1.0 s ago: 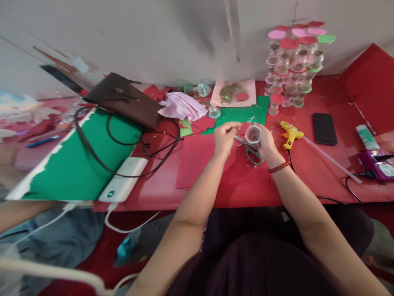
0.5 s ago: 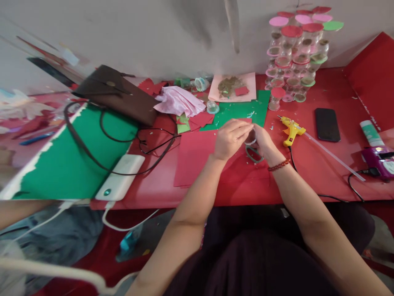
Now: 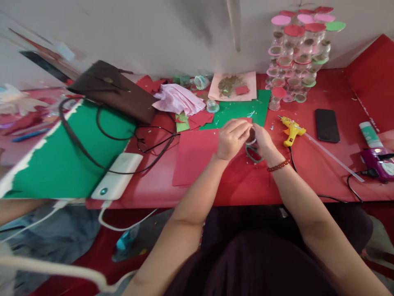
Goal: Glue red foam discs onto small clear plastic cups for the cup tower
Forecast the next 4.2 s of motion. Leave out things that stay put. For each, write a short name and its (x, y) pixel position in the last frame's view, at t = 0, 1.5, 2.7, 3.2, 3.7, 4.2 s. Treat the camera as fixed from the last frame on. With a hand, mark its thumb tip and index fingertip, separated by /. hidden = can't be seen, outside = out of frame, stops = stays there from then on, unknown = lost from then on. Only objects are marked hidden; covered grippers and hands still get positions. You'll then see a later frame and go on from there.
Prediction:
small clear plastic cup: (251, 136) (249, 121) (249, 129) (254, 128) (258, 127) (258, 128)
left hand: (248, 127)/(252, 127) (237, 124)/(242, 121) (247, 127)/(245, 134) (248, 128)/(249, 133) (252, 122)/(246, 133) (249, 120)/(241, 133)
right hand: (247, 124)/(250, 130) (255, 116)/(251, 113) (252, 112)/(247, 127) (258, 107)/(253, 126) (257, 109)/(254, 123) (255, 115)/(255, 124)

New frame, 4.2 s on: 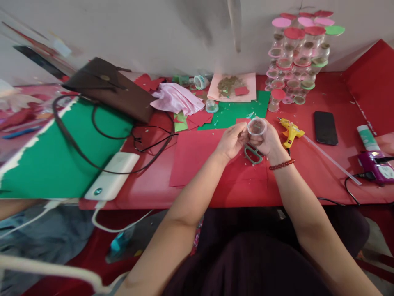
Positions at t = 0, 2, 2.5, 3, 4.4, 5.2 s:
left hand: (248, 121)/(240, 134) (248, 129)/(247, 131) (244, 127)/(245, 130) (250, 129)/(249, 132) (248, 132)/(249, 132) (237, 123)/(238, 129)

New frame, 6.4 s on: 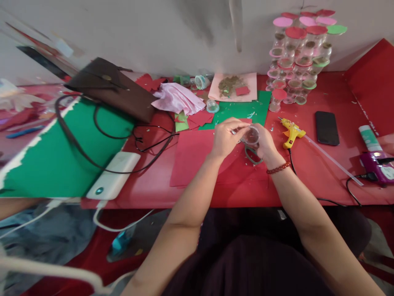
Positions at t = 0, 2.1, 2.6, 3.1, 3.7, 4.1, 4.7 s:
small clear plastic cup: (251, 136) (248, 126) (249, 125) (247, 129) (246, 130) (248, 128) (252, 126)
left hand: (249, 127)/(251, 127) (238, 127)/(242, 128) (242, 127)/(244, 133) (243, 127)/(245, 133) (228, 123)/(233, 124) (229, 120)/(231, 123) (256, 132)/(252, 120)
right hand: (248, 121)/(251, 131) (252, 117)/(247, 120) (251, 119)/(244, 121) (249, 118)/(243, 122) (252, 115)/(247, 122) (253, 116)/(249, 123) (256, 116)/(252, 123)

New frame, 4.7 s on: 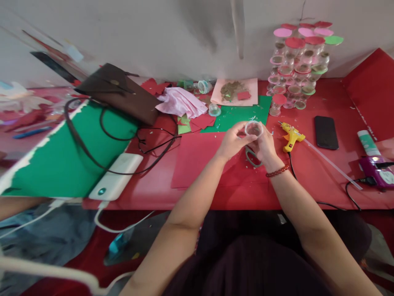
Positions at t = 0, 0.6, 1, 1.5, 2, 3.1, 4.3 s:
small clear plastic cup: (253, 130) (240, 123) (243, 124) (242, 125) (240, 124) (233, 126) (238, 129)
left hand: (256, 135)/(253, 124) (244, 129)/(242, 112) (248, 134)/(244, 113) (249, 135)/(245, 113) (244, 128)/(242, 114) (233, 130)/(238, 117) (243, 123)/(242, 127)
right hand: (257, 120)/(252, 126) (260, 119)/(257, 128) (253, 125)/(251, 126) (251, 126)/(248, 129) (249, 131)/(246, 135) (253, 129)/(251, 132) (252, 131)/(245, 126)

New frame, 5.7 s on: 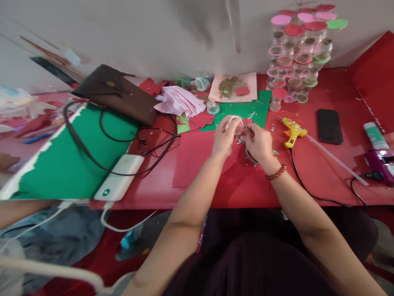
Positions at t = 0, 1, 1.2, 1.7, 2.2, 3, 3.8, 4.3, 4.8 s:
left hand: (240, 117)/(240, 122) (241, 118)/(239, 124) (238, 118)/(237, 123) (235, 119)/(234, 127) (232, 116)/(233, 126) (237, 120)/(234, 131) (235, 118)/(233, 129) (235, 120)/(234, 131) (233, 117)/(232, 127)
right hand: (246, 130)/(242, 131) (245, 132)/(243, 134) (246, 130)/(242, 132) (246, 126)/(244, 132) (252, 129)/(247, 129) (241, 136)/(238, 139) (239, 133)/(235, 136) (241, 136)/(237, 139) (246, 131)/(242, 133)

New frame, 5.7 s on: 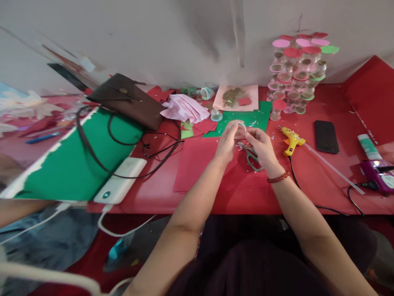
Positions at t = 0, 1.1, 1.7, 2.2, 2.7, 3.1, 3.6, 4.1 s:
small clear plastic cup: (238, 129) (245, 135) (250, 138) stops
right hand: (244, 133)/(246, 133) (247, 134)/(247, 134) (253, 130)/(252, 135) (256, 128)/(255, 132) (256, 129)/(254, 132) (256, 130)/(255, 133) (252, 134)/(250, 138) (255, 131)/(253, 133)

